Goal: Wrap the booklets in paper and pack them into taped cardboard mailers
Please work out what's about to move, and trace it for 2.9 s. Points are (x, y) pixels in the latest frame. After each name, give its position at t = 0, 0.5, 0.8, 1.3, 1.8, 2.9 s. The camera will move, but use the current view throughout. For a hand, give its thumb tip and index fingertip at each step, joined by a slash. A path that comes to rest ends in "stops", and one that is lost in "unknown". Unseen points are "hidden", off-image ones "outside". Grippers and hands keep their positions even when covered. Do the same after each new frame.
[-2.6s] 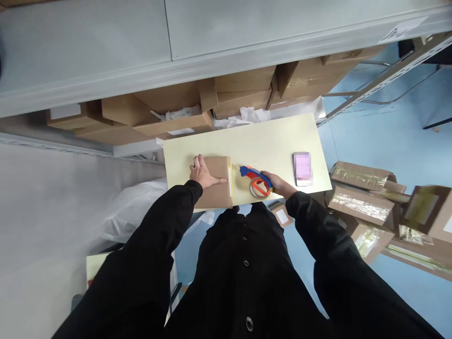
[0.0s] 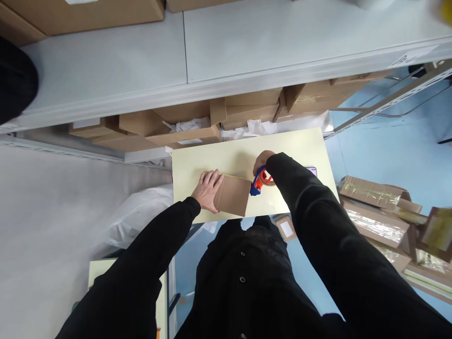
blue and orange tape dispenser: hidden (263, 182) (269, 178) (280, 169) (277, 172) (267, 22)
left hand: (217, 211)/(223, 176) (217, 211)/(223, 176) (219, 210)/(224, 175) (225, 207)/(220, 173) (220, 195)/(205, 177) (226, 195)/(227, 179)

